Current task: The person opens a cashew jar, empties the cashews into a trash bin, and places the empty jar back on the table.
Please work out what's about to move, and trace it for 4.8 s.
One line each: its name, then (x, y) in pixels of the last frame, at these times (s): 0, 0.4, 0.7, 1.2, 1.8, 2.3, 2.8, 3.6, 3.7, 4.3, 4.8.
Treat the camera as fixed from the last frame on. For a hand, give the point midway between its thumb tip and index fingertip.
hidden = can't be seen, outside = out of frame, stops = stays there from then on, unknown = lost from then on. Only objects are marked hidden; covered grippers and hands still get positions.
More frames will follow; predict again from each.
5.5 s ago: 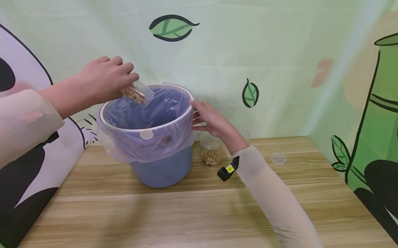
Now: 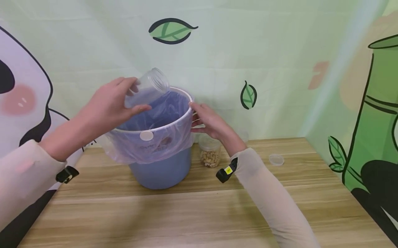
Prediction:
clear plastic cashew jar: hidden (154, 100) (162, 117) (166, 130) (168, 145) (173, 153) (190, 158) (210, 163) (214, 163) (236, 162) (257, 158)

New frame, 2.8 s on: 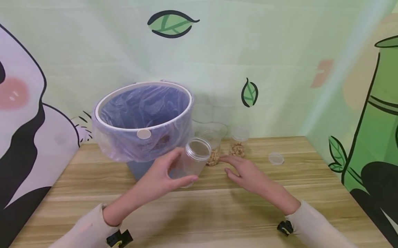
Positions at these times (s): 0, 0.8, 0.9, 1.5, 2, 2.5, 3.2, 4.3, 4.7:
clear plastic cashew jar: (192, 161) (211, 163) (215, 163) (237, 162) (257, 158) (267, 152) (271, 149) stops
left hand: (194, 164) (211, 167) (213, 167) (236, 165) (253, 160) (261, 153) (262, 150) (232, 163) (228, 155)
right hand: (217, 161) (241, 157) (242, 157) (258, 157) (272, 164) (272, 163) (275, 164) (261, 163) (249, 154)

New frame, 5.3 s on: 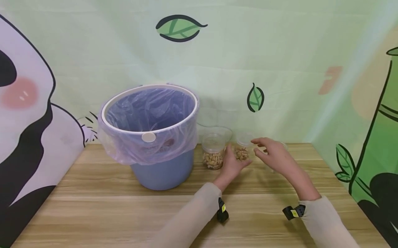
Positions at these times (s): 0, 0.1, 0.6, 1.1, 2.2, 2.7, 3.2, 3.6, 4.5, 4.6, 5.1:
clear plastic cashew jar: (243, 149) (243, 149) (243, 151) (245, 154) (227, 182) (224, 191) (222, 193) stops
translucent round jar lid: (245, 139) (245, 139) (245, 139) (248, 142) (231, 169) (224, 178) (223, 180) stops
left hand: (235, 148) (235, 147) (241, 148) (242, 151) (227, 176) (227, 182) (228, 187) (226, 189) (227, 190) stops
right hand: (247, 143) (247, 142) (247, 139) (248, 140) (222, 164) (218, 176) (218, 179) (218, 185) (213, 182) (210, 177) (215, 179)

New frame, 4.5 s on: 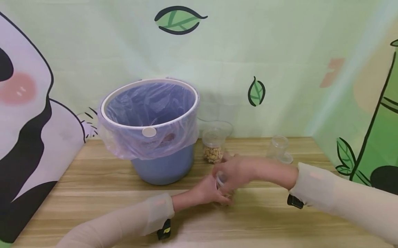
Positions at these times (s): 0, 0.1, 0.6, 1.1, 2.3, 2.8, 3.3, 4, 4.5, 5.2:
right hand: (213, 177) (211, 171) (215, 174) (218, 181) (219, 178) (215, 169) (218, 177) (221, 173) (218, 176) (222, 177)

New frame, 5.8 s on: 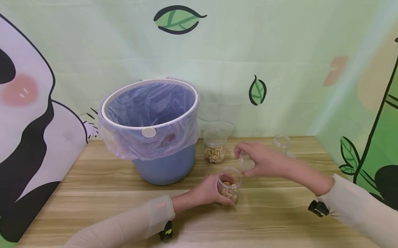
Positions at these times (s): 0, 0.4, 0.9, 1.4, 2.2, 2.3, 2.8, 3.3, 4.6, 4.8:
clear plastic cashew jar: (229, 186) (229, 186) (228, 186) (228, 186) (228, 186) (228, 186) (229, 186) (228, 186) (179, 175) (172, 173)
translucent round jar lid: (246, 163) (249, 166) (248, 170) (249, 169) hidden hidden hidden hidden (257, 165) (257, 165)
left hand: (230, 187) (230, 187) (230, 187) (230, 187) (229, 187) (229, 187) (230, 187) (230, 187) (188, 179) (184, 175)
right hand: (235, 163) (241, 163) (239, 168) (242, 165) (239, 166) (240, 167) (246, 166) (246, 164) (246, 156) (242, 153)

